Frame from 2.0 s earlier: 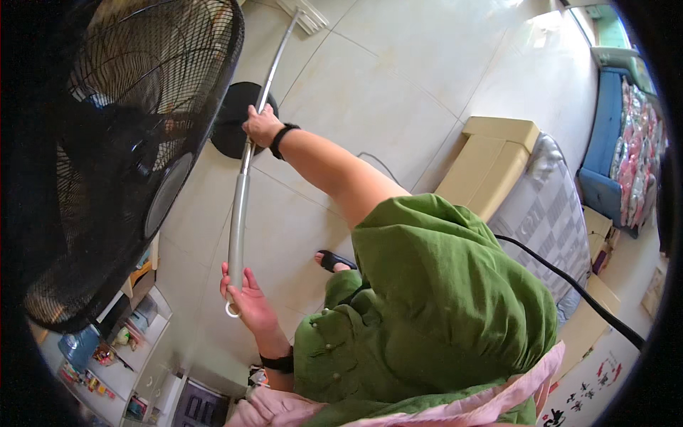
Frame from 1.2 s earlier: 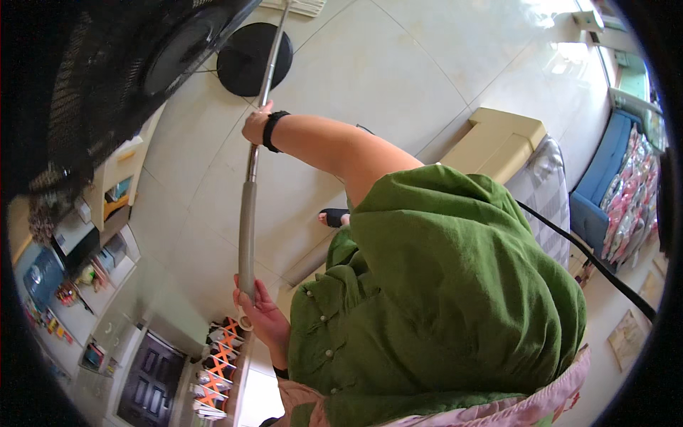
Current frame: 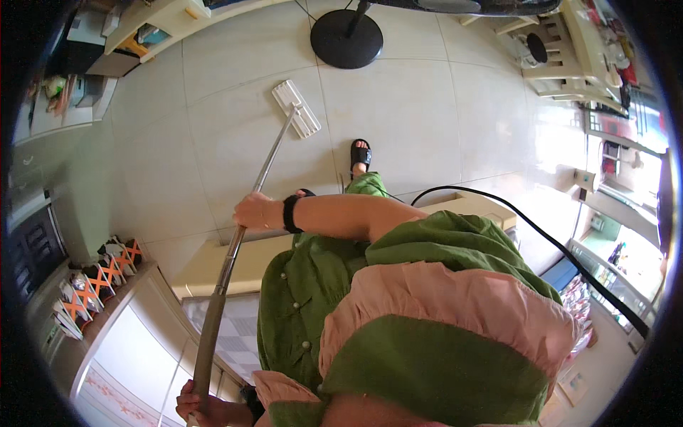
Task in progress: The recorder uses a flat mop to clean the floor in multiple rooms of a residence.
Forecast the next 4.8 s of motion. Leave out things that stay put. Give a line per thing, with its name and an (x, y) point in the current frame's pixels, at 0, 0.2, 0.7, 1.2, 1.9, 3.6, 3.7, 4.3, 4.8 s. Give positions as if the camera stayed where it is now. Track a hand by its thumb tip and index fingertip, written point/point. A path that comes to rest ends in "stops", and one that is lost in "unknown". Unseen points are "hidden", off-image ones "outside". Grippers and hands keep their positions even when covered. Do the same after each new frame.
flat mop with long metal handle: (241, 228) (259, 234) (340, 108) (350, 68) (310, 142) (235, 32) (232, 39) (195, 187) (198, 228)
left hand: (191, 416)/(190, 405) (196, 419)/(197, 408) (266, 257)/(265, 251) (348, 148)/(333, 142) (221, 259)/(227, 258) (146, 119)/(152, 118) (146, 127)/(152, 126) (199, 309)/(203, 302) (187, 344)/(189, 336)
right hand: (250, 229)/(251, 225) (274, 227)/(270, 226) (355, 107)/(358, 106) (365, 54)/(360, 56) (340, 139)/(337, 138) (259, 43)/(256, 42) (257, 49)/(255, 47) (207, 181)/(206, 174) (215, 209)/(215, 204)

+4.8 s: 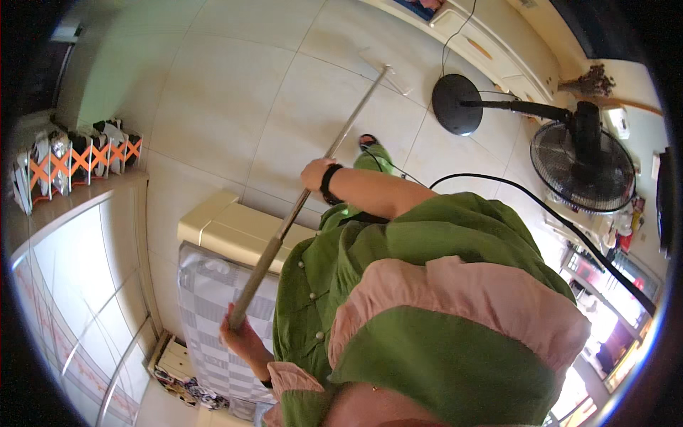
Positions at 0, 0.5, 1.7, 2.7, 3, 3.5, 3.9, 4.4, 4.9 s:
flat mop with long metal handle: (304, 196) (300, 95) (140, 46) (284, 101) (150, 62) (82, 73) (143, 66) (309, 164) (214, 119)
left hand: (222, 321)/(226, 311) (154, 136)/(158, 131) unknown
right hand: (318, 185)/(317, 178) (317, 107)/(318, 106) (149, 57)/(153, 54) (302, 110)/(308, 113) (165, 67)/(172, 67) (88, 79)/(95, 74) (152, 70)/(155, 67) (324, 163)/(334, 159) (227, 125)/(231, 124)

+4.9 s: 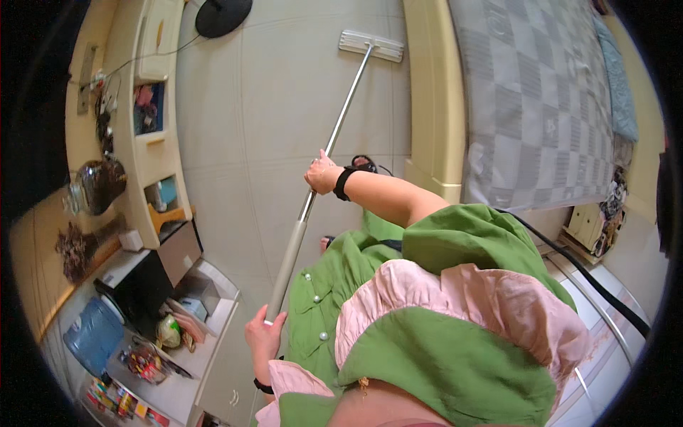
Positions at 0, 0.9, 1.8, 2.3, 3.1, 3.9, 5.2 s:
flat mop with long metal handle: (311, 197) (270, 341) (297, 275) (236, 353) (308, 337) (374, 321) (498, 270)
left hand: (282, 318)/(269, 312) (238, 411)/(244, 418) (255, 357)/(249, 354) (201, 405)/(199, 406) (267, 414)/(263, 414) (303, 401)/(299, 400) (480, 368)/(479, 367)
right hand: (318, 185)/(317, 182) (277, 334)/(276, 334) (301, 261)/(303, 256) (244, 347)/(244, 342) (309, 284)/(308, 279) (370, 280)/(366, 275) (472, 232)/(472, 229)

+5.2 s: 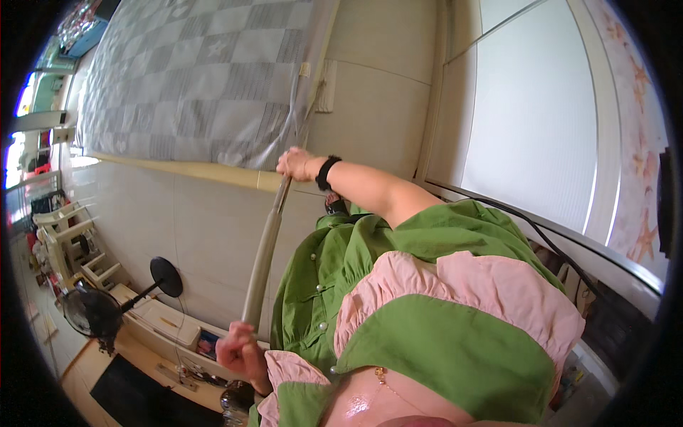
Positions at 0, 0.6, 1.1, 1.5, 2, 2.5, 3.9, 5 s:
flat mop with long metal handle: (285, 185) (344, 36) outside outside outside outside outside outside
left hand: (244, 342)/(239, 343) (165, 14)/(190, 3) outside outside unknown
right hand: (292, 173)/(286, 175) (334, 71)/(334, 71) (302, 36)/(299, 36) outside outside outside outside outside

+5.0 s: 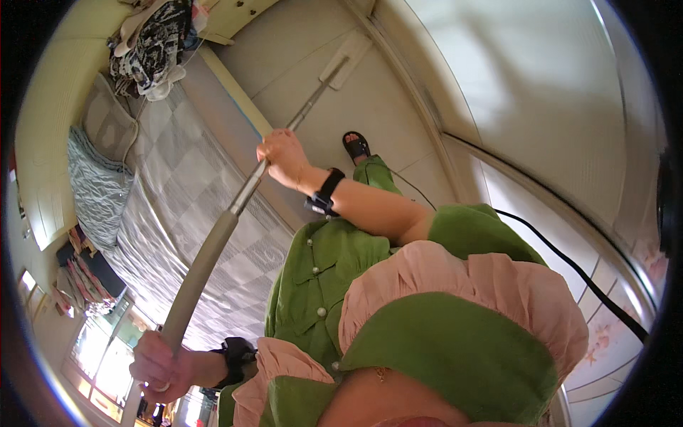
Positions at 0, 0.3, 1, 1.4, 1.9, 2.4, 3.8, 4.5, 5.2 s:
flat mop with long metal handle: (258, 173) (291, 217) (219, 225) (212, 170) (293, 183) (356, 278) (474, 310) (488, 318) (500, 320)
left hand: (142, 382)/(160, 382) (128, 387)/(144, 385) (212, 424)/(220, 416) (180, 403)/(188, 393) outside outside (476, 346)/(468, 350) (496, 390)/(490, 384) (510, 346)/(504, 347)
right hand: (267, 159)/(263, 161) (297, 192)/(296, 195) (233, 201)/(232, 198) (223, 161)/(224, 161) (296, 161)/(292, 164) (341, 230)/(337, 232) (458, 287)/(459, 286) (473, 288)/(473, 287) (492, 296)/(493, 296)

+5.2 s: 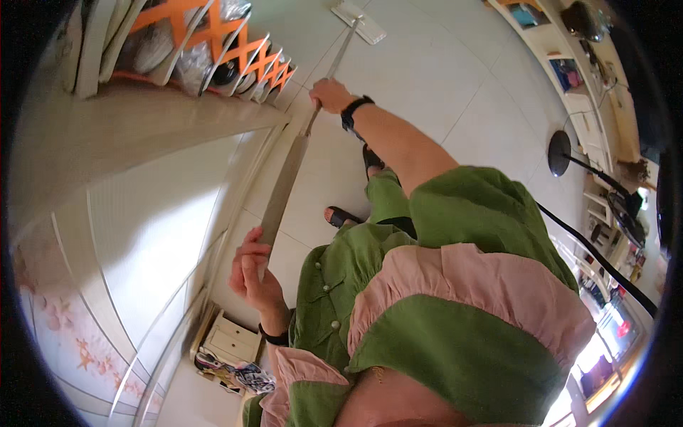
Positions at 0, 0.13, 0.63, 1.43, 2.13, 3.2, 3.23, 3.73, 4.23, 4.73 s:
flat mop with long metal handle: (314, 115) (311, 109) (331, 184) (407, 83) (485, 38) outside outside outside outside outside
left hand: (244, 264)/(260, 264) (233, 275)/(247, 269) outside unknown
right hand: (319, 104)/(317, 104) (318, 101)/(315, 99) (324, 183)/(309, 185) (370, 98)/(362, 85) (444, 69)/(442, 65) outside outside outside outside outside

